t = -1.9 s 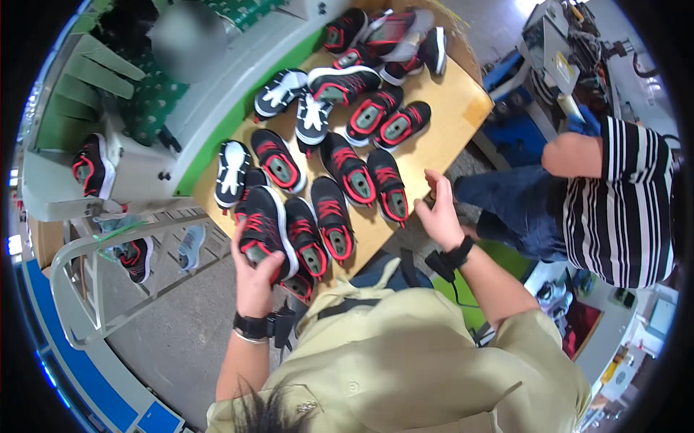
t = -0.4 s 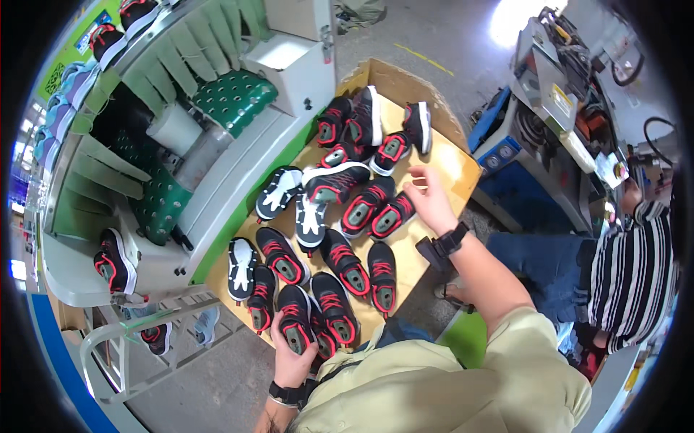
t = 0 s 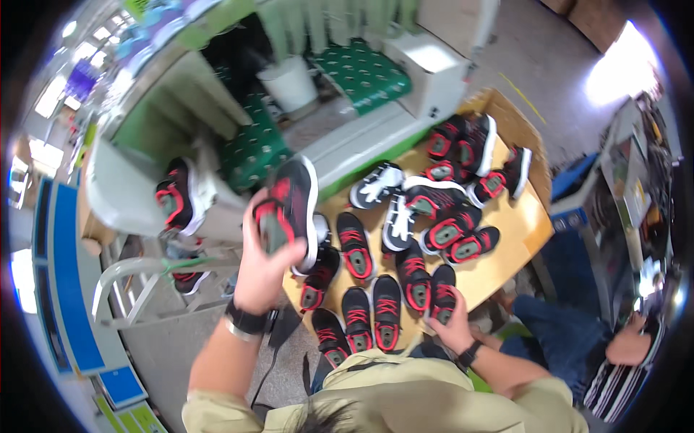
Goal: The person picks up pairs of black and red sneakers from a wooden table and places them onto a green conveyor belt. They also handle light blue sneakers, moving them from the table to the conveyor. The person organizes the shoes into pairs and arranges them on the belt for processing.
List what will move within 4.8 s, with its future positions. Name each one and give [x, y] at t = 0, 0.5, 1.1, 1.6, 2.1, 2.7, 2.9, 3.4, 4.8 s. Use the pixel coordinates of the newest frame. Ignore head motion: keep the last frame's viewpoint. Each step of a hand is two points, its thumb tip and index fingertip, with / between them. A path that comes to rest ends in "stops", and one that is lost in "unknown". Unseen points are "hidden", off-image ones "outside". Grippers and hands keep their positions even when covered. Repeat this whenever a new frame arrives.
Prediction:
black and red sneaker: [288, 211] [233, 132] [229, 122] [229, 122] [229, 122] [229, 122] [229, 122] hidden hidden
black and red sneaker: [442, 294] [416, 104] [336, 70] [336, 70] hidden hidden hidden hidden hidden
black and red sneaker: [320, 229] [320, 229] [318, 238] [314, 242] [329, 239] [318, 239] [307, 254] [272, 275] [250, 117]
black and red sneaker: hidden hidden [478, 272] [503, 250] [504, 260] [466, 295] [461, 300] [456, 304] [456, 304]
left hand: [304, 246]/[267, 193] [266, 141]/[222, 131] [302, 254]/[297, 250] [317, 267]/[299, 246] [343, 272]/[312, 241] [331, 273]/[301, 237] [320, 291]/[280, 258] [282, 298]/[252, 274] [295, 280]/[291, 268]
right hand: [428, 321]/[451, 288] [438, 140]/[466, 77] [377, 278]/[371, 236] [505, 258]/[525, 251] [493, 274]/[525, 257] [460, 306]/[484, 287] [457, 304]/[477, 283] [359, 290]/[373, 251] [499, 307]/[508, 284]

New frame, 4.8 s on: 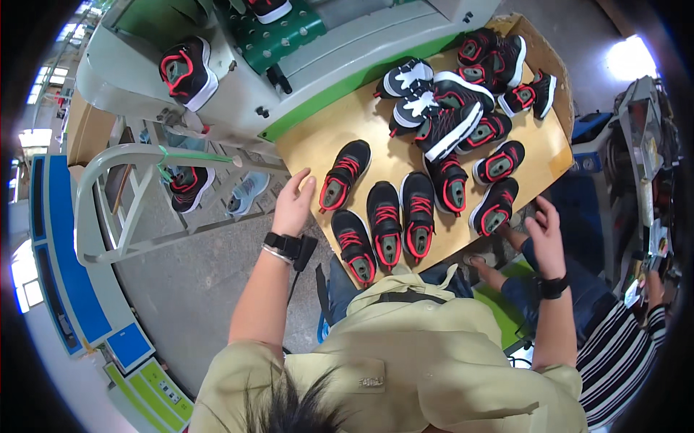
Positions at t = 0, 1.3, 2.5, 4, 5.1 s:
black and red sneaker: [494, 207] [494, 207] [494, 207] [508, 215] [532, 208]
black and red sneaker: [499, 162] [499, 162] [499, 162] [504, 163] [414, 157]
black and red sneaker: [344, 175] [325, 162] [302, 124] outside outside
black and red sneaker: [418, 214] [417, 211] [394, 178] outside outside
left hand: [313, 181]/[307, 170] [337, 188]/[313, 154] [320, 164]/[289, 114] [493, 179]/[492, 145] [424, 202]/[388, 147]
right hand: [530, 221]/[538, 200] [410, 252]/[435, 202] [410, 208]/[413, 147] [502, 230]/[521, 218] [531, 221]/[547, 195]

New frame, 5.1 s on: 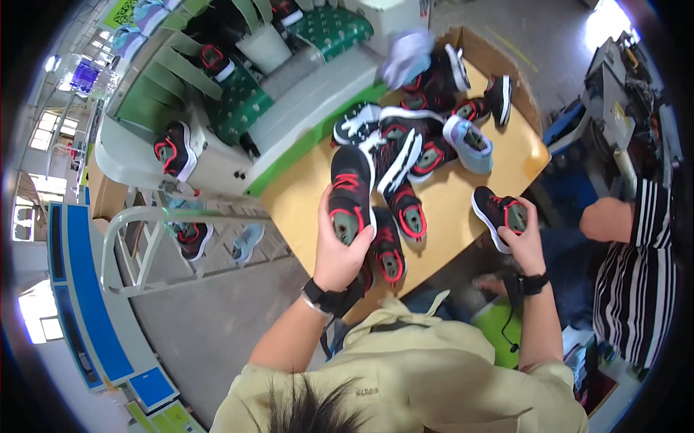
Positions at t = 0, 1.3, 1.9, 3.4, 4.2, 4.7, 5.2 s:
black and red sneaker: [499, 216] [299, 15] [299, 15] hidden hidden hidden hidden
black and red sneaker: [351, 193] [220, 74] [220, 74] hidden hidden hidden hidden
black and red sneaker: [356, 290] [356, 290] [356, 290] [316, 266] [326, 265] stops
light blue sneaker: [468, 143] [468, 141] [443, 211] [434, 233] [443, 238] [443, 238] [443, 226]
light blue sneaker: [407, 56] [342, 145] [319, 221] [322, 196] stops
light blue sneaker: hidden hidden hidden [458, 160] [429, 180] [452, 202] [489, 203]
left hand: [369, 230]/[333, 187] [337, 160]/[333, 134] [317, 209]/[307, 201] [341, 283]/[304, 269] [347, 291]/[316, 265] [426, 222]/[449, 175] [437, 269]/[449, 246]
right hand: [502, 230]/[517, 199] [471, 160]/[479, 135] [433, 239]/[448, 215] [445, 235]/[455, 210] [451, 199]/[439, 157] [466, 214]/[454, 166] [476, 228]/[497, 205]

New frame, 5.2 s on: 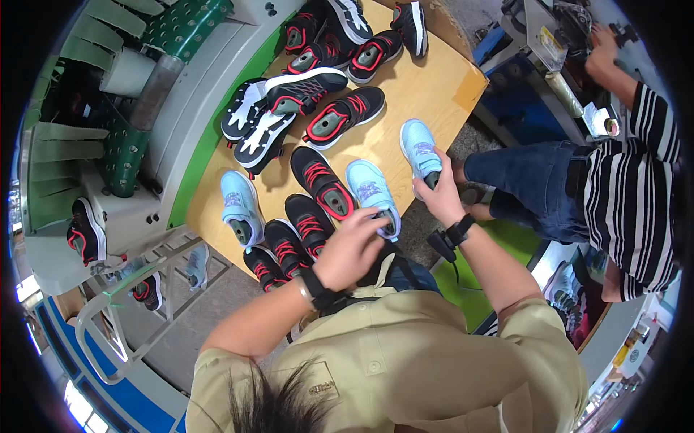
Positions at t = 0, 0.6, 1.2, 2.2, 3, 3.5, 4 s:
light blue sneaker: [422, 153] [397, 168] [398, 177] stops
black and red sneaker: [264, 139] [264, 139] [264, 139] [262, 177] [250, 181] [186, 257] [206, 216]
black and red sneaker: hidden hidden [428, 75] [425, 120] [421, 104] [216, 229] [215, 193]
left hand: [380, 246]/[386, 218] [292, 274]/[291, 261] [266, 208]/[258, 193] [268, 218]/[239, 186] [260, 185]/[236, 170] [194, 260]/[174, 261] [226, 222]/[202, 224]
right hand: [415, 181]/[434, 149] [403, 191]/[414, 160] [403, 110]/[414, 98] [421, 148]/[441, 130] [421, 132]/[431, 110] [232, 235]/[239, 206] [228, 222]/[242, 185]

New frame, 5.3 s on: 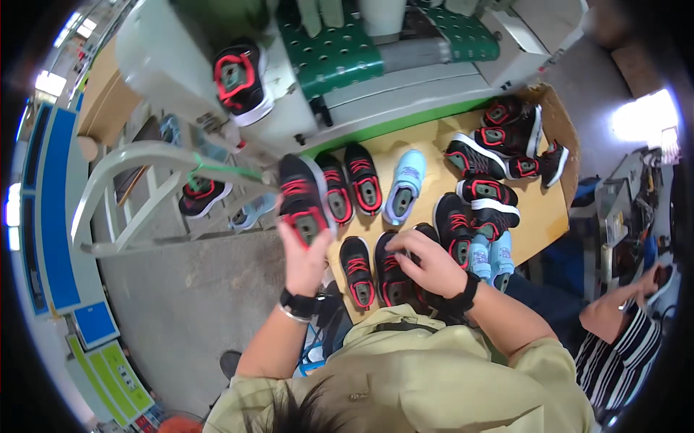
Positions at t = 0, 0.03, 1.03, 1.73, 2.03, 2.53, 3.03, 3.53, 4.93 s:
light blue sneaker: [404, 186] [404, 186] [404, 186] [416, 172] [535, 243] [523, 245] stops
black and red sneaker: [304, 200] [298, 199] [328, 178] [357, 182] [339, 175] stops
black and red sneaker: [475, 158] [475, 158] [456, 148] [405, 161] [387, 165] [405, 170] [424, 172] [406, 171] [450, 9]
black and red sneaker: [524, 168] [524, 168] [524, 168] [524, 168] [524, 168] [524, 168] [505, 192] [352, 227] [328, 11]
black and red sneaker: hidden hidden hidden hidden [440, 147] [440, 147] [440, 147] [440, 147] [407, 280]
left hand: [334, 231]/[294, 194] [321, 228]/[288, 197] [334, 190]/[303, 168] [361, 208]/[359, 182] [401, 175]/[373, 156] [407, 204]/[405, 172] [446, 246]/[416, 195] [370, 278]/[325, 210] [402, 296]/[402, 244]
right hand: [402, 256]/[393, 243] [407, 261]/[399, 251] [493, 118]/[475, 127] [416, 193]/[436, 158] [533, 270]/[547, 237] [514, 161]/[529, 164] [488, 223]/[520, 182] [402, 190]/[416, 159] [425, 276]/[412, 239]

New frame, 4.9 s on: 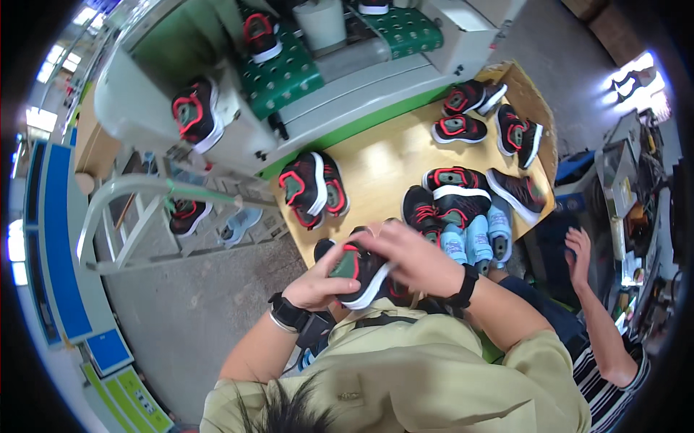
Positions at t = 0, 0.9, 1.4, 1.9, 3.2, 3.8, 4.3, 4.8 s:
black and red sneaker: [363, 271] [249, 254] [257, 233] [334, 202] hidden hidden hidden hidden
black and red sneaker: [516, 195] [516, 195] [516, 195] [516, 195] [516, 195] [516, 195] [529, 153] [385, 171]
left hand: [360, 287]/[364, 238] [285, 290]/[247, 244] [303, 281]/[259, 223] [371, 256]/[331, 203] [328, 272]/[323, 241] [367, 274]/[374, 252] [359, 272]/[362, 253] [392, 191]/[374, 161]
right hand: [388, 267]/[365, 231] [289, 212]/[292, 167] [335, 226]/[331, 193] [335, 278]/[350, 187] unknown

